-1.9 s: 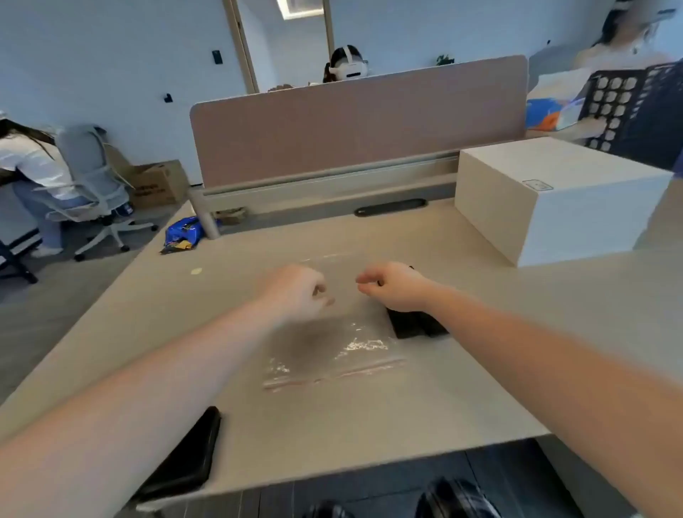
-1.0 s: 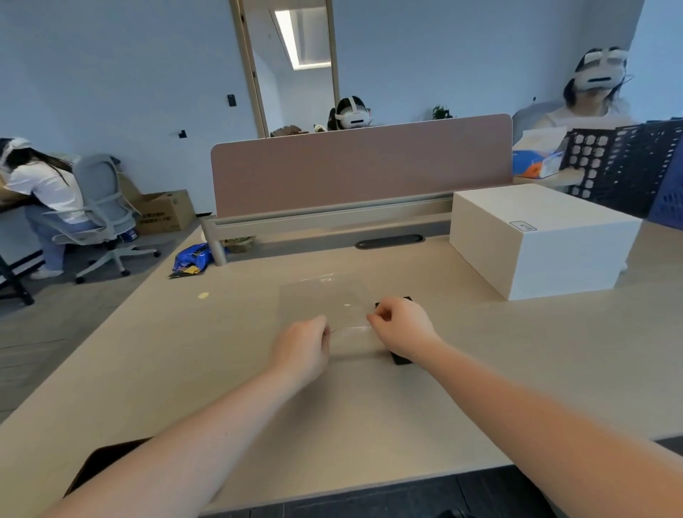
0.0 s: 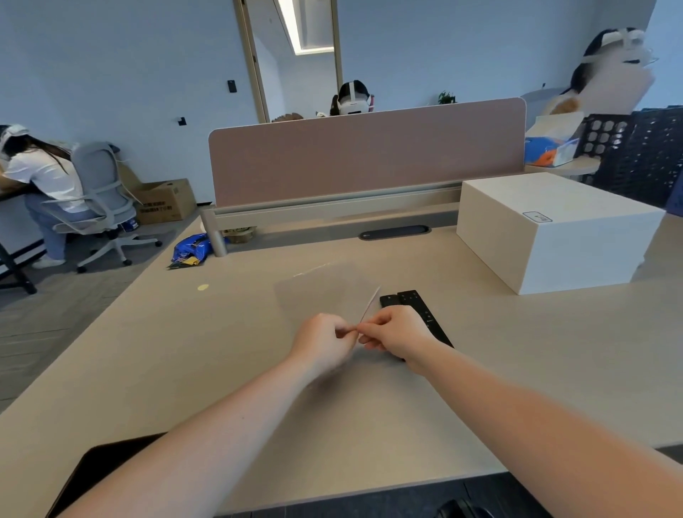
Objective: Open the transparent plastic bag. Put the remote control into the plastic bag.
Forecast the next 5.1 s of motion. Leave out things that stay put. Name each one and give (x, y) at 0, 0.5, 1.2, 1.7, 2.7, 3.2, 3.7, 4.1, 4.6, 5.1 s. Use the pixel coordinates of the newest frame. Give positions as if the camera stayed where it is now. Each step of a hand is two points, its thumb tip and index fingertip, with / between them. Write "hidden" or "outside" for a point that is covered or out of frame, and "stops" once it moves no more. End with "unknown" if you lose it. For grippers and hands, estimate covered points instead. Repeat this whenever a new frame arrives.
transparent zip plastic bag: (329, 301) (332, 317) (339, 312) (344, 317) (337, 307) (359, 305) (354, 313) (351, 309) (357, 317) (364, 319)
short black remote control: (391, 304) (391, 304) (391, 304) (402, 322) (350, 346) (345, 326) (326, 307) (334, 300) stops
long black remote control: (427, 319) (427, 319) (427, 319) (427, 319) (427, 319) (427, 319) (427, 319) (427, 319) (436, 313) (452, 307)
left hand: (355, 330)/(352, 344) (296, 292)/(295, 296) (309, 325)/(310, 295) (327, 319)/(331, 298) (310, 294)/(315, 297) (340, 315)/(346, 317) (337, 326)/(342, 330) (336, 324)/(343, 331) (344, 313)/(346, 316) (360, 307)/(362, 314)
right hand: (360, 327)/(361, 333) (384, 340)/(386, 345) (392, 338)/(391, 344) (408, 343)/(413, 333) (376, 338)/(372, 335) (335, 334)/(348, 338) (341, 340)/(340, 341) (354, 327)/(349, 332) (422, 309)/(430, 303) (445, 309)/(454, 295)

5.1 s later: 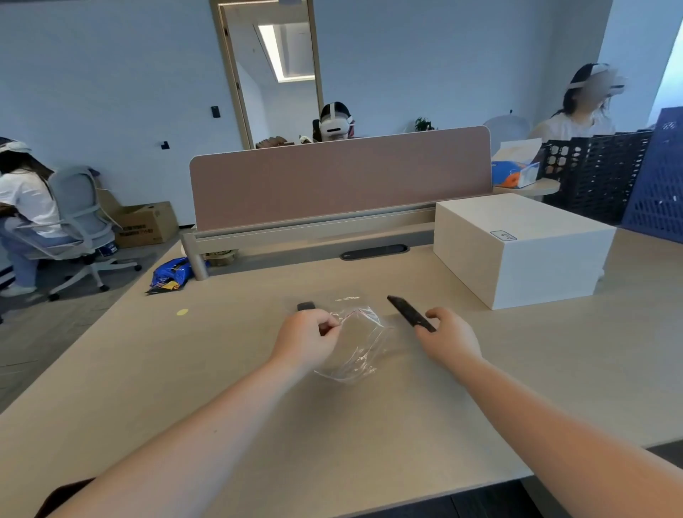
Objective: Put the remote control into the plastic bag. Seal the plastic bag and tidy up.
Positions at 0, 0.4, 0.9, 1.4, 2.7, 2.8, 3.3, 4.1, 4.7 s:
transparent zip plastic bag: (341, 336) (343, 334) (344, 338) (338, 327) (334, 331) (334, 331) (338, 330) (331, 331) (328, 331)
long black remote control: (420, 321) (370, 309) (366, 348) (340, 338) (331, 323) stops
left hand: (337, 325)/(339, 332) (327, 311)/(329, 321) (331, 319)/(333, 325) (329, 325)/(330, 332) (309, 367)/(317, 357) (302, 368)/(310, 368) (309, 382)/(310, 347) (293, 377)/(293, 378) (303, 369)/(296, 378)
right hand: (420, 324)/(428, 309) (386, 317)/(389, 306) (365, 350)/(375, 355) (339, 359)/(347, 346) (387, 325)/(390, 324) (389, 329)/(395, 314) (408, 332)/(401, 337) (341, 385)/(329, 379) (319, 377)/(333, 385)

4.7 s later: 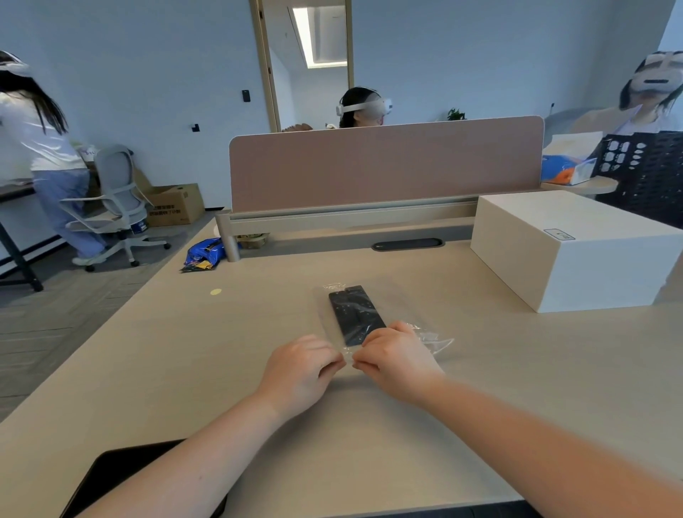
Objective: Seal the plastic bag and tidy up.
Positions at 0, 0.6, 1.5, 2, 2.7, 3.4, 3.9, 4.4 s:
transparent zip plastic bag: (371, 323) (373, 325) (366, 325) (371, 326) (376, 337) (376, 338) (415, 306) (445, 283)
short black remote control: (345, 318) (345, 318) (345, 318) (345, 318) (345, 318) (343, 319) (386, 292) (424, 269)
long black remote control: (367, 313) (367, 313) (367, 313) (367, 313) (367, 313) (365, 316) (407, 292) (442, 271)
left hand: (344, 359)/(335, 367) (341, 361)/(337, 370) (328, 365)/(327, 369) (330, 368)/(330, 373) (332, 352)/(316, 380) (325, 324)/(324, 330) (374, 289)/(373, 298) (412, 266)/(415, 271)
right hand: (358, 368)/(372, 377) (359, 370)/(361, 379) (434, 360)/(428, 364) (459, 349)/(440, 341) (472, 343)/(445, 329) (407, 314)/(420, 322) (453, 288)/(453, 291) (494, 267)/(490, 266)

